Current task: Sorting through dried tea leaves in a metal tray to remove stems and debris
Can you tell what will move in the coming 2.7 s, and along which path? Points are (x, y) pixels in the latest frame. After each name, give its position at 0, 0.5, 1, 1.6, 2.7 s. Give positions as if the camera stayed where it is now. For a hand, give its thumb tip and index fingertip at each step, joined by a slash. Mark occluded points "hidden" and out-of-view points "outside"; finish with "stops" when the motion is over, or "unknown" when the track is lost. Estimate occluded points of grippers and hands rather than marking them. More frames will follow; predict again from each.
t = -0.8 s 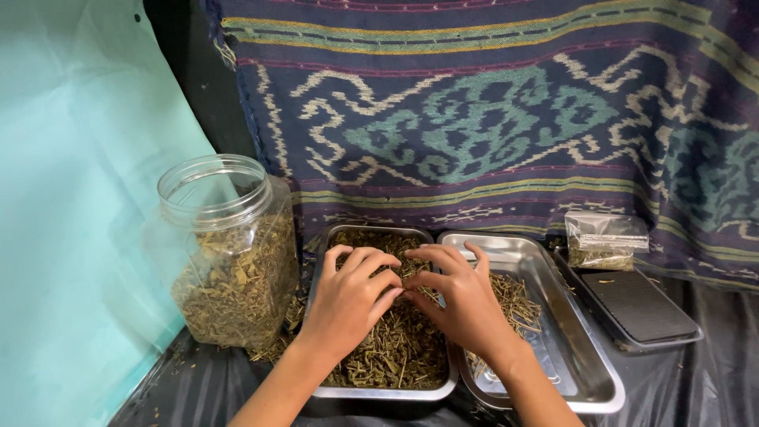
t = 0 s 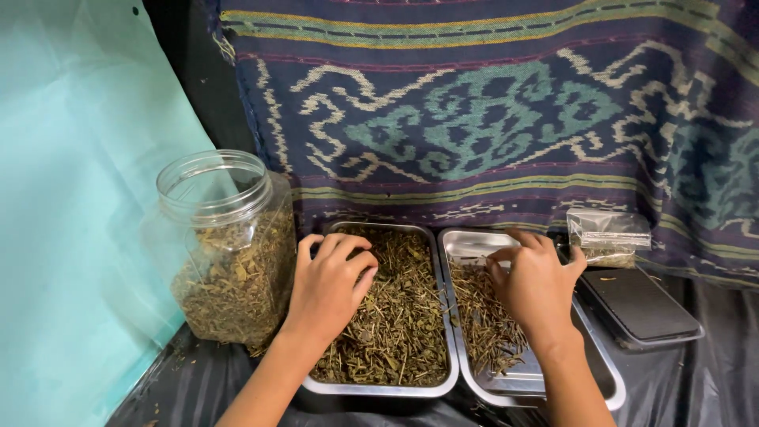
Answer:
thin dried tea stem: hidden hidden (406, 277) (455, 270) hidden
left hand: (372, 269)/(372, 270) (377, 272)/(375, 270) (394, 291)/(391, 273) (391, 285)/(391, 278) (375, 271)/(377, 270)
right hand: (496, 266)/(495, 267) (424, 297)/(406, 268) (411, 282)/(409, 273) (451, 273)/(455, 267) (457, 287)/(451, 289)

